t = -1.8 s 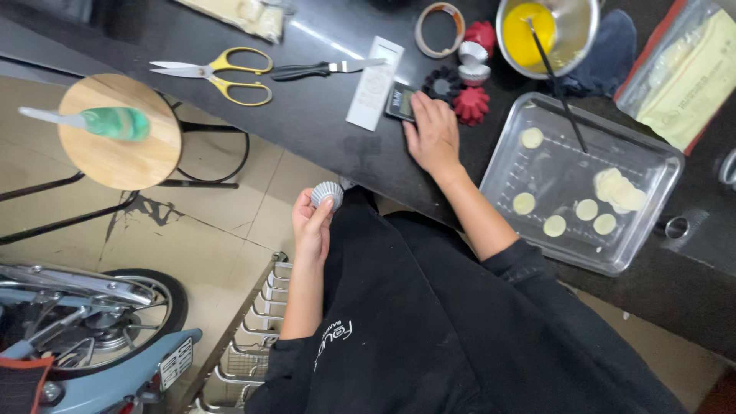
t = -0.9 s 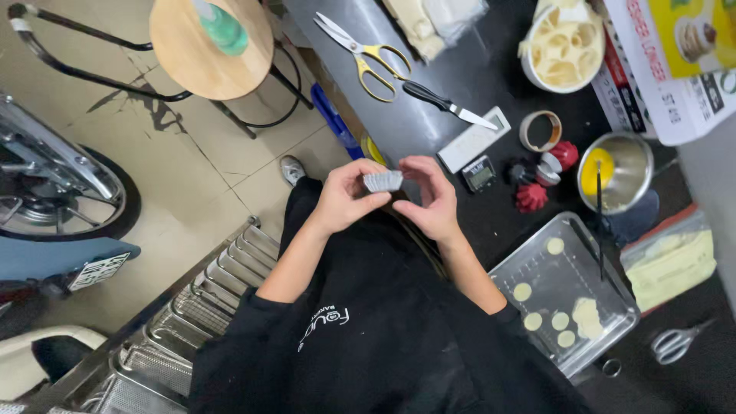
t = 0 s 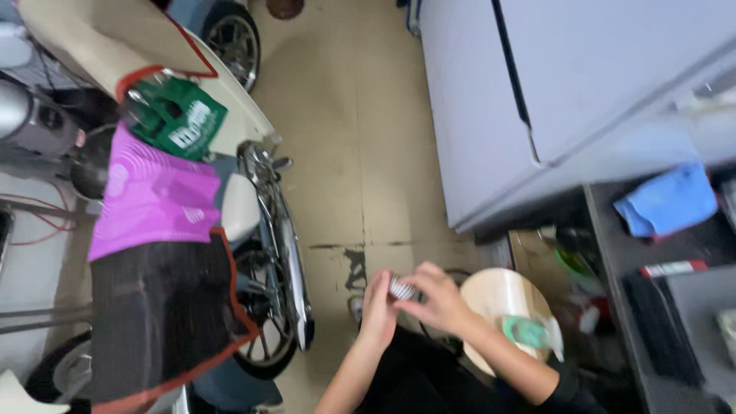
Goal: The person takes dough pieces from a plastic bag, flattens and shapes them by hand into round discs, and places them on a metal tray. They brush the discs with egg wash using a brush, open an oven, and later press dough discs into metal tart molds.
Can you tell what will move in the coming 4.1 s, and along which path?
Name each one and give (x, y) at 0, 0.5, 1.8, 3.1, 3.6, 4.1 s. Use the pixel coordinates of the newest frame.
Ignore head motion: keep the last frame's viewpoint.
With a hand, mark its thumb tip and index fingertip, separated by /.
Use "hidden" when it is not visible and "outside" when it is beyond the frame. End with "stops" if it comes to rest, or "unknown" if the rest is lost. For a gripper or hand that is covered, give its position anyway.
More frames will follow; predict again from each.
small fluted metal tart mold: (403, 289) hidden outside hidden hidden outside
left hand: (382, 275)/(391, 278) (230, 205)/(242, 225) outside outside outside outside
right hand: (396, 306)/(398, 283) (263, 181)/(272, 178) outside unknown

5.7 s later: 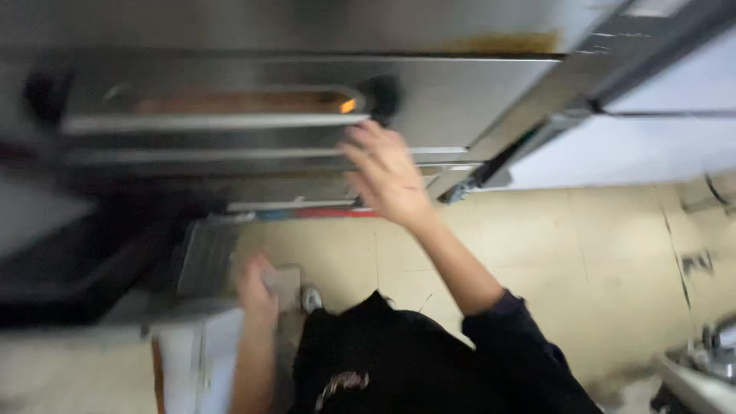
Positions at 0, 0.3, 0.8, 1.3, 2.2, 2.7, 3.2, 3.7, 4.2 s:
small fluted metal tart mold: hidden (67, 226) (19, 168) outside (681, 257) outside outside outside outside
left hand: (268, 259)/(269, 252) (31, 188)/(5, 173) outside outside (676, 247)/(671, 251) outside outside outside outside
right hand: (358, 177)/(353, 150) (399, 257)/(398, 247) (384, 267)/(385, 262) (372, 271)/(371, 265) (673, 265)/(685, 263) outside outside outside outside

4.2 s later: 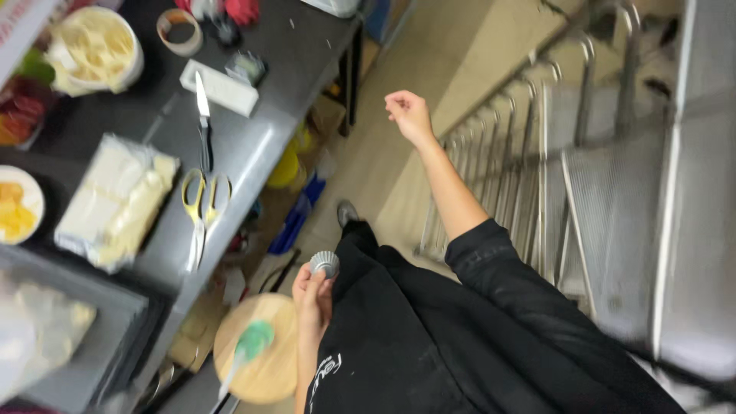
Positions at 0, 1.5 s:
small fluted metal tart mold: (324, 265) outside
left hand: (322, 272)/(323, 267) outside
right hand: (381, 94)/(379, 93) outside

